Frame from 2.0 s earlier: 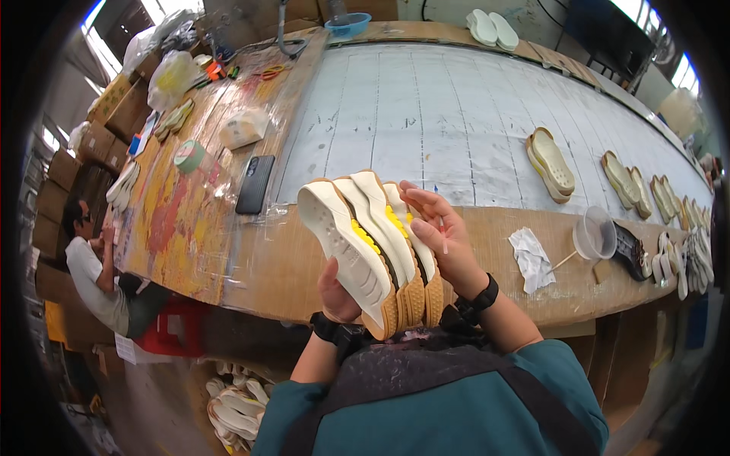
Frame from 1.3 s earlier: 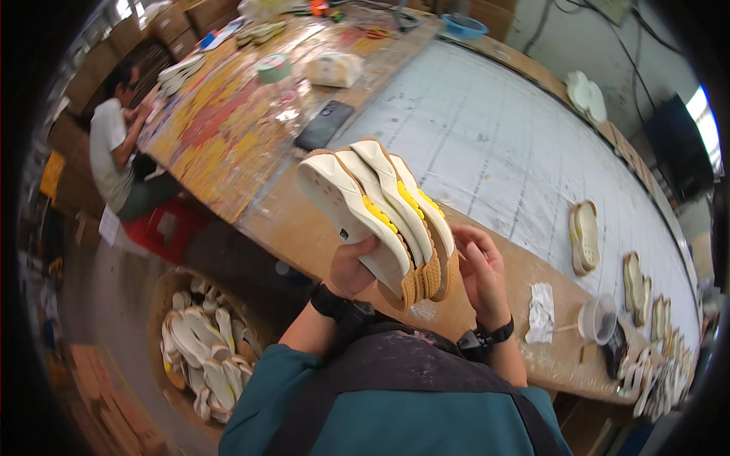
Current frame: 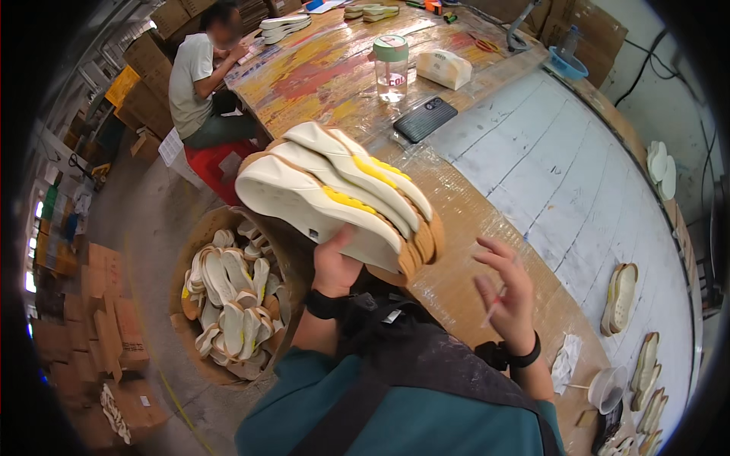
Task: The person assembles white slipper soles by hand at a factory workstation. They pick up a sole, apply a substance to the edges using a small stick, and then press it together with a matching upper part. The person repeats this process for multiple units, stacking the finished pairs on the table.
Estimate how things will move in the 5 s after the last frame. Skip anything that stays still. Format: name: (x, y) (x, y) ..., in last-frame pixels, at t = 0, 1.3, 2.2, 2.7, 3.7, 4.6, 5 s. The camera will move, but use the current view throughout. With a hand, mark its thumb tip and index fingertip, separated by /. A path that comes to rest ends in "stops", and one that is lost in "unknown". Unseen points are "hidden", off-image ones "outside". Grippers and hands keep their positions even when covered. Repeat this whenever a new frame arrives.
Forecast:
stack of white and tan soles: (336, 205) (318, 218) hidden hidden hidden hidden hidden
single white and tan sole: (394, 186) (516, 291) (444, 229) (453, 241) (477, 250) (494, 275) (498, 283)
thin blue-tipped pen stick: (494, 306) hidden (523, 288) (537, 307) (527, 326) (545, 336) (547, 340)
left hand: (345, 229)/(351, 199) (319, 219)/(328, 207) (464, 267)/(470, 236) (459, 268)/(469, 250) (480, 285)/(475, 242) (491, 299)/(486, 253) (495, 303)/(489, 257)
right hand: (474, 281)/(480, 257) (503, 270)/(480, 255) (496, 273)/(512, 250) (494, 309)/(518, 286) (497, 323)/(510, 315) (526, 329)/(522, 319) (532, 330)/(530, 317)

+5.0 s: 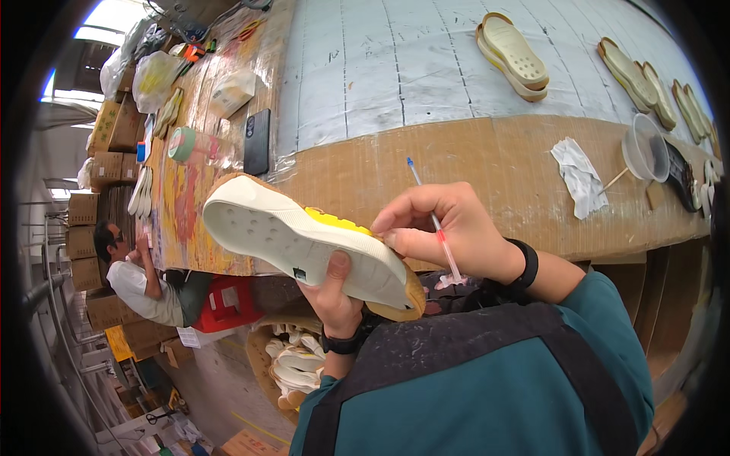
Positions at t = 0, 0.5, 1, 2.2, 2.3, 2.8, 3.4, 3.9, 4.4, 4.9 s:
single white and tan sole: (310, 244) (315, 230) (321, 227) (697, 151) hidden hidden hidden hidden hidden hidden
thin blue-tipped pen stick: (435, 221) (458, 221) (472, 265) hidden hidden hidden hidden hidden hidden (543, 170)
pair of white and tan soles: (512, 56) (512, 56) (512, 56) (512, 56) (512, 56) (512, 56) (464, 85) (453, 97) (451, 129) (478, 150)
left hand: (339, 252)/(310, 219) (347, 233)/(312, 202) (366, 234)/(330, 212) (477, 236)/(485, 196) (479, 233)/(488, 196) (468, 234)/(473, 197) (474, 178)/(450, 142) (463, 184)/(463, 172) (463, 201)/(415, 148) (489, 261)/(448, 178)
right hand: (394, 237)/(379, 229) (447, 229)/(419, 202) (436, 253)/(428, 238) (700, 230)/(696, 210) unknown

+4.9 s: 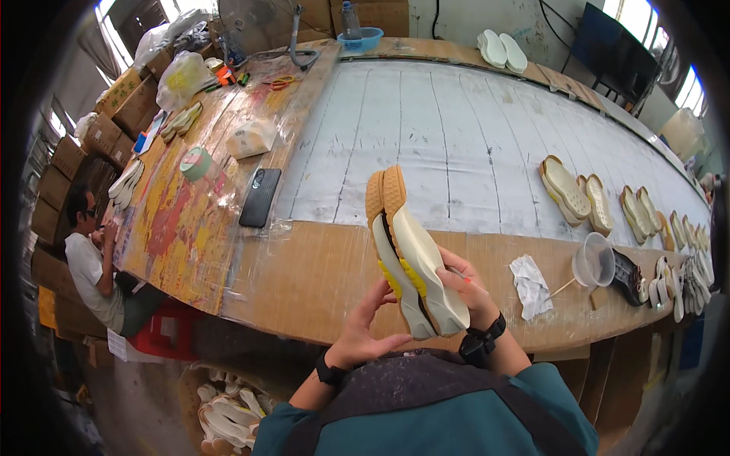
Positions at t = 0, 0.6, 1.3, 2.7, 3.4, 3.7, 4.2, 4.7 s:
thin blue-tipped pen stick: (462, 277) (449, 286) (429, 300) hidden (460, 281) (450, 248) (444, 254) (449, 253)
pair of white and tan soles: (415, 256) (378, 265) (339, 264) (201, 373) hidden hidden hidden hidden
left hand: (410, 339)/(388, 274) (360, 272)/(363, 252) (309, 274)/(336, 245) (195, 388)/(191, 373) (320, 292)/(317, 289) (335, 302)/(334, 297) (343, 301)/(342, 295) (351, 304)/(349, 298)
right hand: (439, 272)/(423, 245) (401, 279)/(396, 245) (392, 333)/(414, 241) (421, 287)/(413, 281) (444, 274)/(441, 264) (452, 238)/(452, 230) (444, 242)/(443, 238) (448, 243)/(447, 238)

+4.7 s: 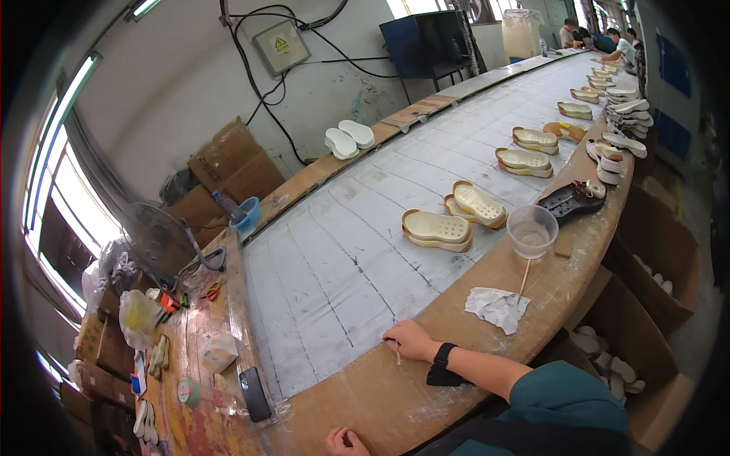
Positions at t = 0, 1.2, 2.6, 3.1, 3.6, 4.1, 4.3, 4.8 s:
thin blue-tipped pen stick: (397, 348) (401, 348) (418, 339) (424, 335) (440, 323) stops
left hand: (352, 433)/(348, 430) (355, 432)/(350, 429) (375, 429)/(368, 426) (381, 426)/(374, 423) (387, 421)/(383, 420) stops
right hand: (389, 342)/(387, 339) (393, 341)/(389, 338) (411, 332)/(405, 329) (416, 328)/(412, 324) (429, 318)/(425, 314) stops

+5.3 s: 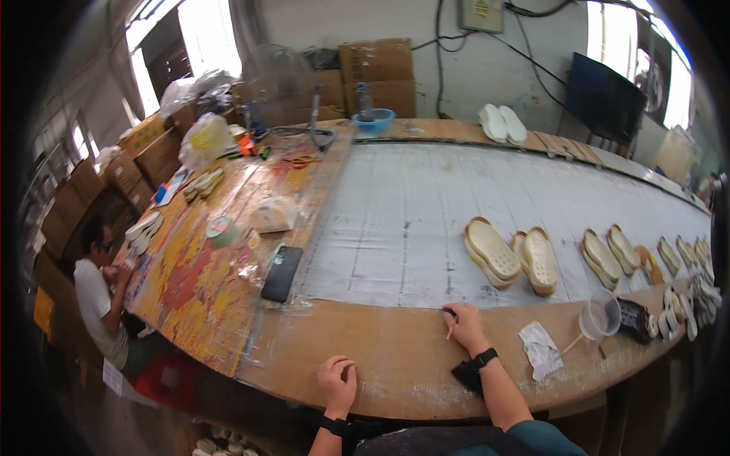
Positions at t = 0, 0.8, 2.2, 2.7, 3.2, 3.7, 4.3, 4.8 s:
thin blue-tipped pen stick: (452, 326) hidden hidden (453, 345) (467, 375) hidden hidden (500, 336)
pair of white and tan soles: (490, 252) (483, 251) (414, 302) (372, 331) (359, 342) (356, 356) stops
pair of white and tan soles: (537, 260) (537, 260) (537, 260) (537, 260) (537, 260) (510, 258) (480, 261) (448, 318)
left hand: (352, 368)/(351, 365) (351, 368)/(350, 365) (421, 364)/(395, 318) (353, 332)/(376, 315) (348, 338)/(372, 310) (347, 355)/(347, 346) (364, 363)/(343, 338) (452, 376)/(434, 338)
right hand: (448, 315)/(447, 309) (507, 263)/(510, 255) (447, 342)/(438, 313) (416, 374)/(437, 308) (437, 392)/(437, 349) (521, 268)/(523, 263) (485, 267)/(478, 267) (473, 328)/(450, 319)

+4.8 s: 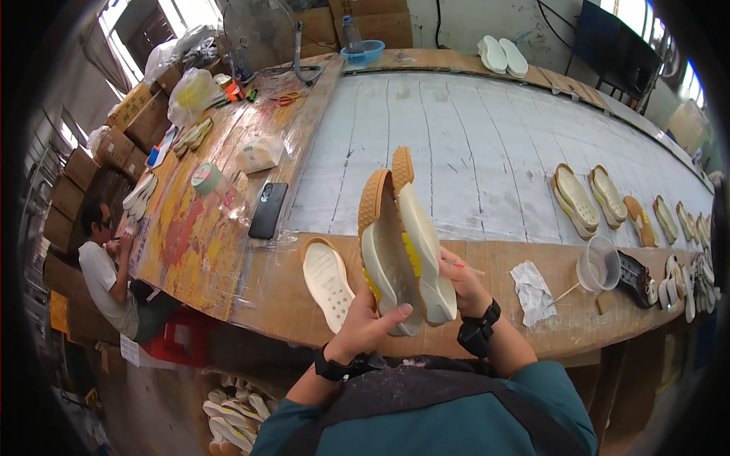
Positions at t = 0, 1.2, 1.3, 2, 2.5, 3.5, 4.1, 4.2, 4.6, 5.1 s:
thin blue-tipped pen stick: (465, 269) (428, 304) (427, 305) (452, 295) hidden hidden (472, 310) (473, 308) (476, 300) (500, 289)
pair of white and tan soles: (405, 245) (342, 267) (343, 270) (319, 276) (324, 278) stops
pair of white and tan soles: (576, 201) (576, 201) (576, 201) (576, 201) (560, 194) (390, 261) (401, 279) (418, 285) (418, 285) (430, 274)
left hand: (408, 307)/(394, 265) (313, 277)/(341, 245) (316, 273)/(343, 240) (303, 265)/(327, 256) (310, 279)/(302, 263) (416, 313)/(368, 244) (412, 333)/(389, 264) (417, 332)/(401, 267) (397, 298)/(397, 266) (369, 268)/(389, 253)
right hand: (436, 258)/(415, 247) (393, 317)/(401, 253) (392, 322)/(399, 260) (425, 296)/(418, 273) (574, 200)/(586, 205) (455, 286)/(431, 280) (452, 311)/(432, 294) (450, 301)/(433, 285) (453, 286)/(436, 279) (476, 279)/(457, 270)

